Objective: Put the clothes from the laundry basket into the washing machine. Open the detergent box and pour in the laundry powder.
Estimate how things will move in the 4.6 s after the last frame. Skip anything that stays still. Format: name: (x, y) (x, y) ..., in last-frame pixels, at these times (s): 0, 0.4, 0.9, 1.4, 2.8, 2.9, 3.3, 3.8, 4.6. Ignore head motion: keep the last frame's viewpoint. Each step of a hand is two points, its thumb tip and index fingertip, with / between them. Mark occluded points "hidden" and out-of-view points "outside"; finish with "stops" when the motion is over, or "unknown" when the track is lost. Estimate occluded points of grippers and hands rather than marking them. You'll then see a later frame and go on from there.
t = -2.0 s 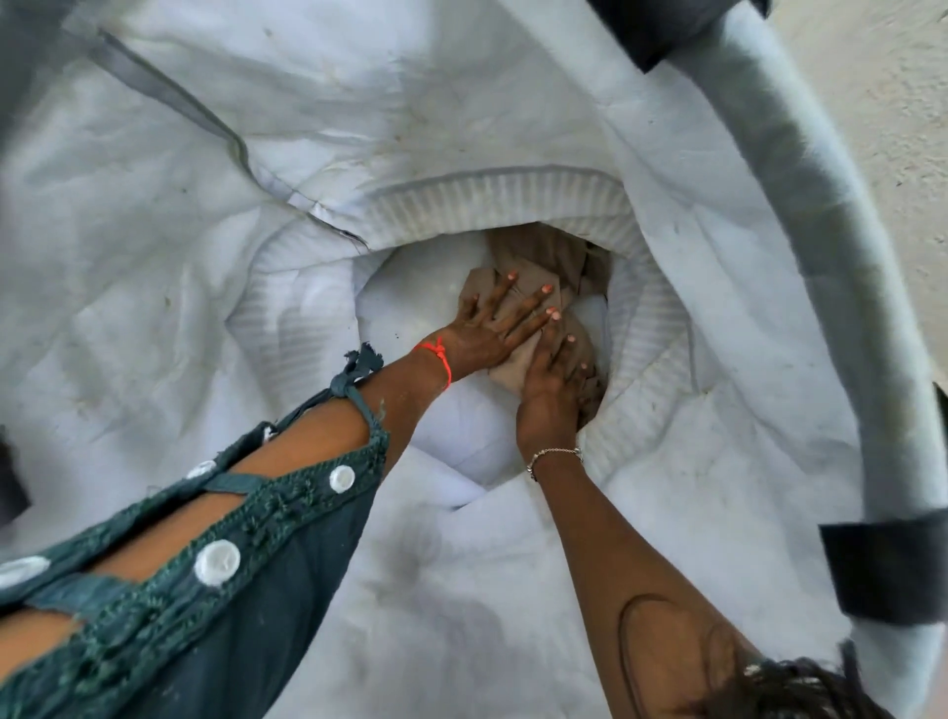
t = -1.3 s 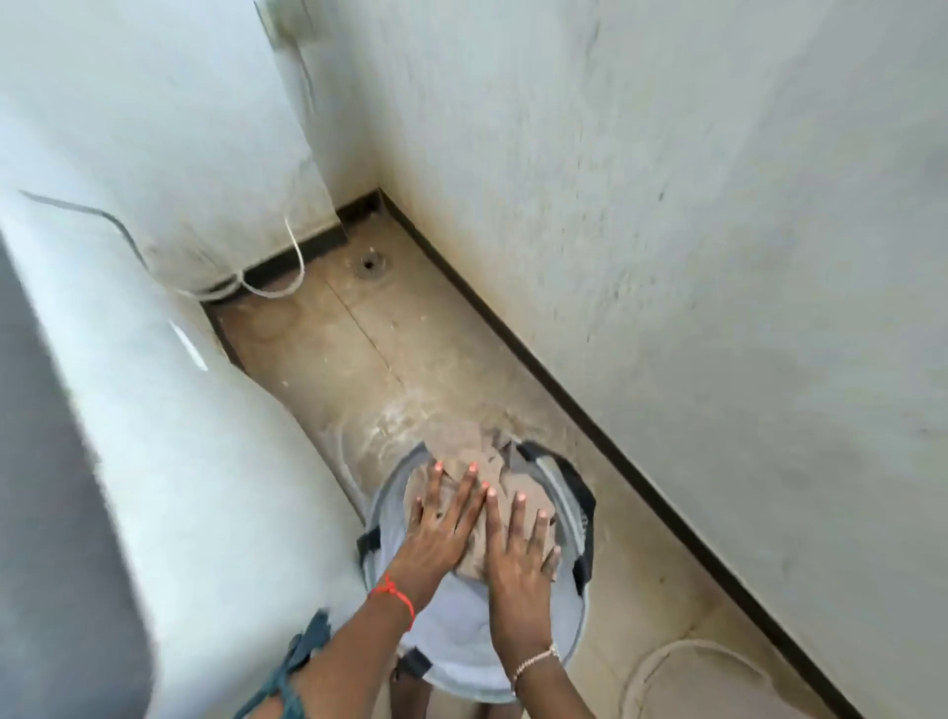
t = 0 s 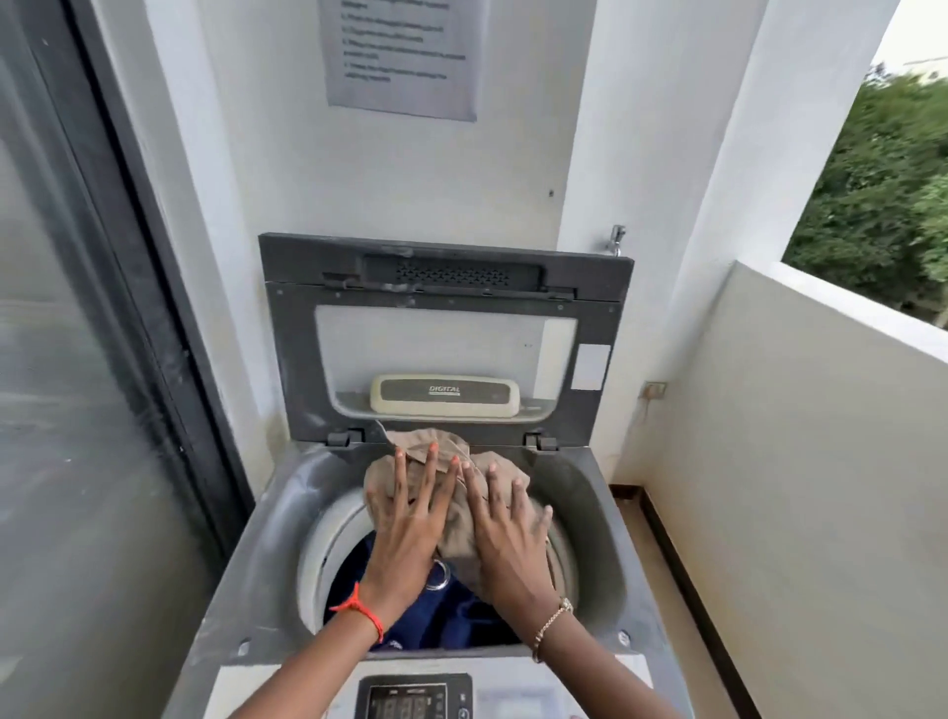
beige garment: (447, 497) (461, 614) stops
left hand: (409, 555)/(449, 456) (386, 655)/(404, 514) (431, 564)/(418, 499) (431, 461)/(435, 488) (407, 457)/(417, 474) (406, 455)/(414, 475) (400, 456)/(415, 474) (397, 455)/(412, 468) (395, 488)/(409, 499)
right hand: (461, 612)/(475, 488) (484, 601)/(482, 511) (503, 577)/(508, 531) (475, 484)/(472, 502) (463, 456)/(470, 465) (465, 457)/(472, 466) (471, 455)/(473, 465) (483, 458)/(485, 471) (483, 489)/(486, 503)

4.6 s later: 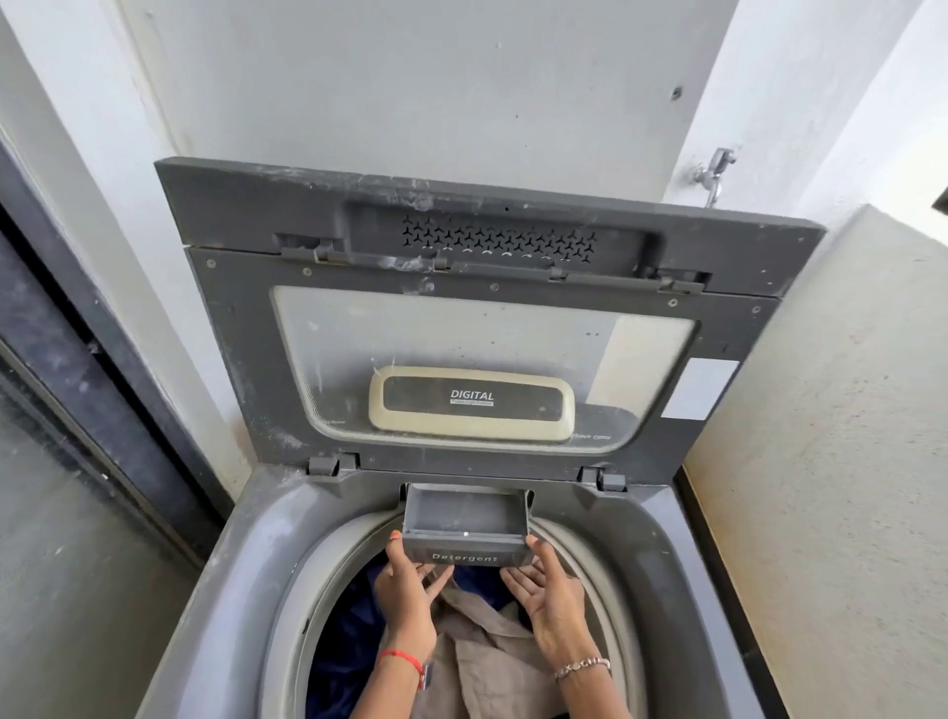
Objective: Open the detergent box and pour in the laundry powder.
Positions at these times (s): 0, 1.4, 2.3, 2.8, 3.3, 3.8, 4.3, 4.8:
orange laundry powder packet: hidden outside outside outside (763, 560) (520, 508) (483, 491) (491, 500)
left hand: (401, 533)/(419, 542) outside outside outside (697, 605)/(702, 586) (533, 572)/(538, 588) (526, 559)/(529, 564) (531, 551)/(537, 557)
right hand: (521, 543)/(523, 558) outside outside unknown

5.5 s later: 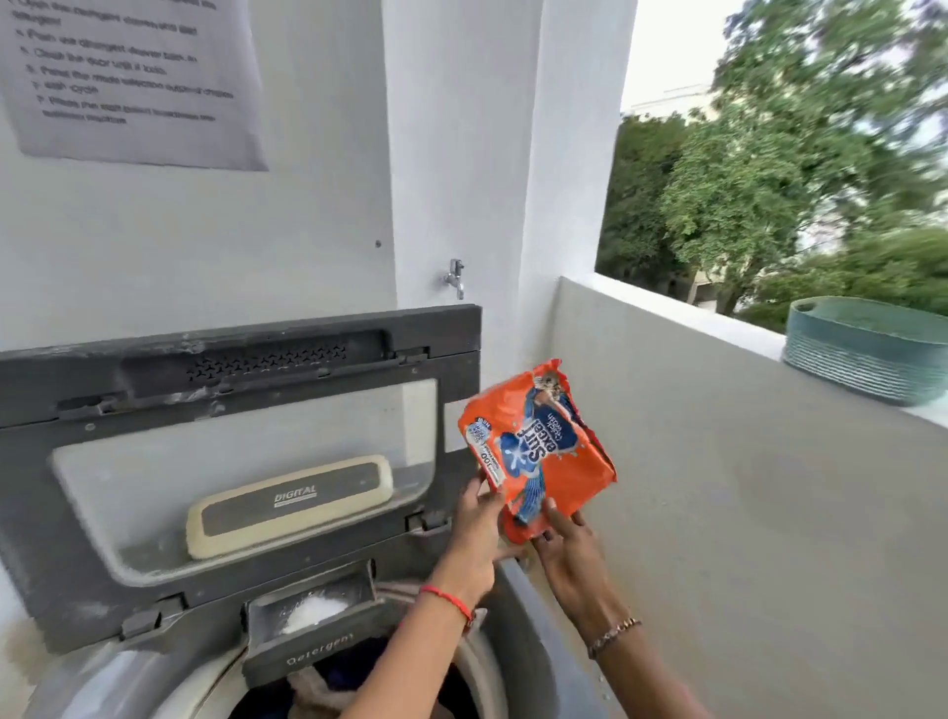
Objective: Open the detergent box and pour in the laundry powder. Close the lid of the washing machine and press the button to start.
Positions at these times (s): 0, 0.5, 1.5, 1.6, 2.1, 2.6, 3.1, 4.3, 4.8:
grey detergent drawer: (313, 624) (313, 624) (313, 624) (313, 624) (313, 624) (313, 624) (322, 619) (313, 593) (314, 596)
orange laundry powder packet: (536, 449) (859, 289) (931, 300) (930, 295) (881, 301) hidden hidden hidden hidden
left hand: (519, 483)/(510, 471) (797, 313)/(795, 301) (866, 303)/(868, 306) (846, 297)/(838, 299) (507, 435)/(464, 406) (293, 623)/(226, 600) (263, 661)/(235, 636) (256, 588)/(259, 593) (264, 351)/(231, 299)
right hand: (542, 501)/(538, 485) (870, 343)/(889, 336) (933, 312)/outside (916, 304)/outside (563, 441)/(591, 404) (354, 596)/(380, 542) (372, 617)/(378, 589) (365, 552)/(359, 557) (270, 337)/(283, 301)

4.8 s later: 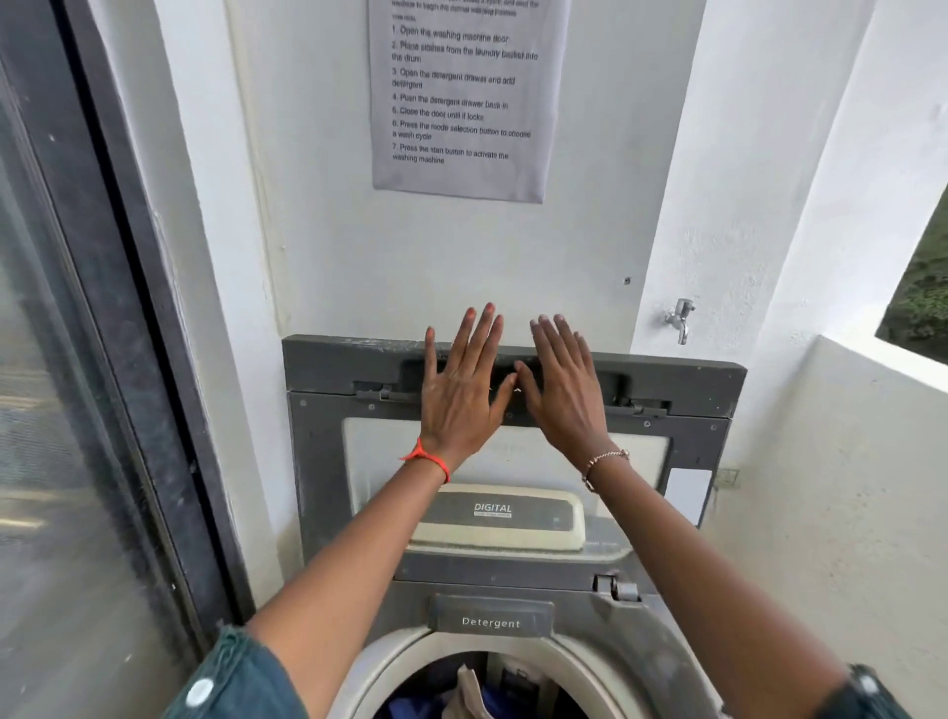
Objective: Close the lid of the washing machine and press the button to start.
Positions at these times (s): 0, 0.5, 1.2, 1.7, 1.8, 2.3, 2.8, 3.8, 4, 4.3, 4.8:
washing machine lid with window: (507, 460) (505, 465) (521, 646) outside outside outside outside outside stops
left hand: (510, 373)/(493, 320) (508, 395)/(496, 348) outside/(495, 653) outside outside outside outside outside outside outside outside
right hand: (521, 362)/(535, 328) (527, 381)/(537, 358) outside/(565, 661) outside outside outside outside outside outside outside outside

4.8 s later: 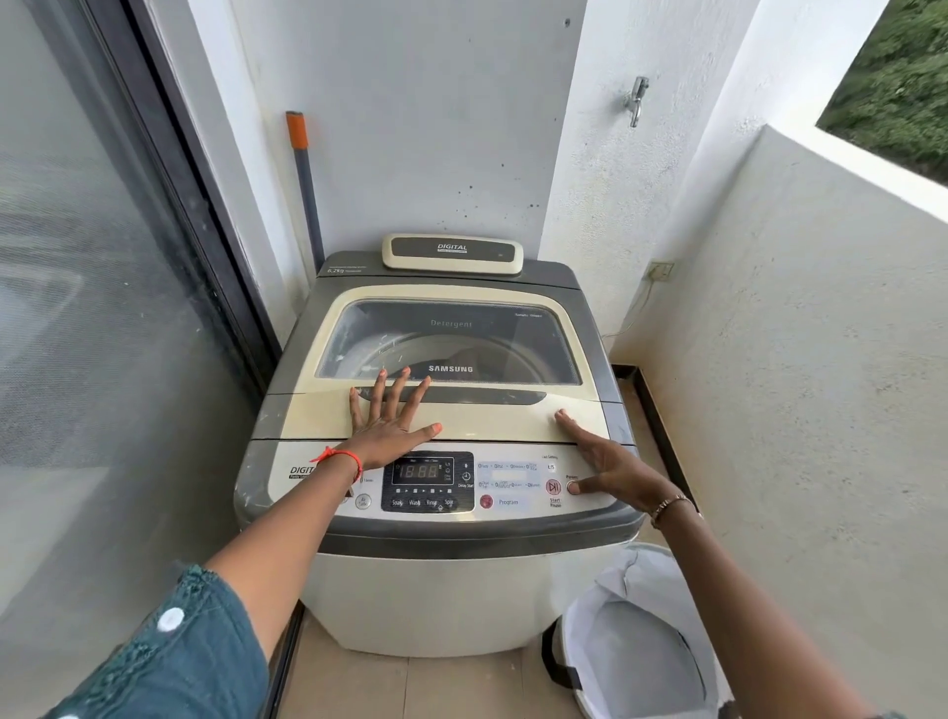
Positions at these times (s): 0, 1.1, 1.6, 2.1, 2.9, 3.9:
left hand: (440, 430)/(428, 378) (443, 429)/(428, 376) (441, 427)/(427, 375) (430, 421)/(428, 375) (425, 414)/(427, 374) (409, 416)/(415, 385)
right hand: (575, 499)/(559, 430) (572, 493)/(550, 421) (566, 494)/(553, 423) (547, 493)/(550, 420) (534, 494)/(550, 415) (405, 496)/(466, 416)

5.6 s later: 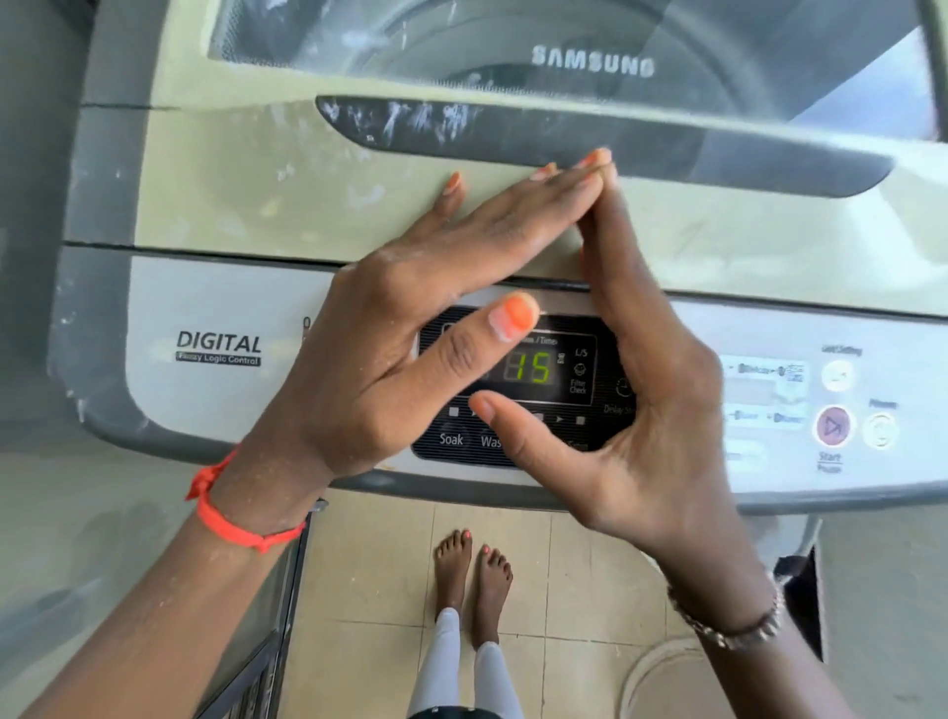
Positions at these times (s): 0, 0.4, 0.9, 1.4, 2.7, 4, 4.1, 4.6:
left hand: (541, 285)/(573, 168) (590, 347)/(586, 155) (530, 263)/(540, 122) (525, 248)/(516, 108) (529, 244)/(520, 101) (472, 321)/(414, 204) (473, 325)/(413, 197) (473, 328)/(419, 215)
right hand: (447, 388)/(538, 236) (467, 382)/(602, 161) (682, 406)/(811, 224) (834, 423)/outside (814, 430)/outside (848, 541)/outside (834, 536)/outside (847, 540)/outside

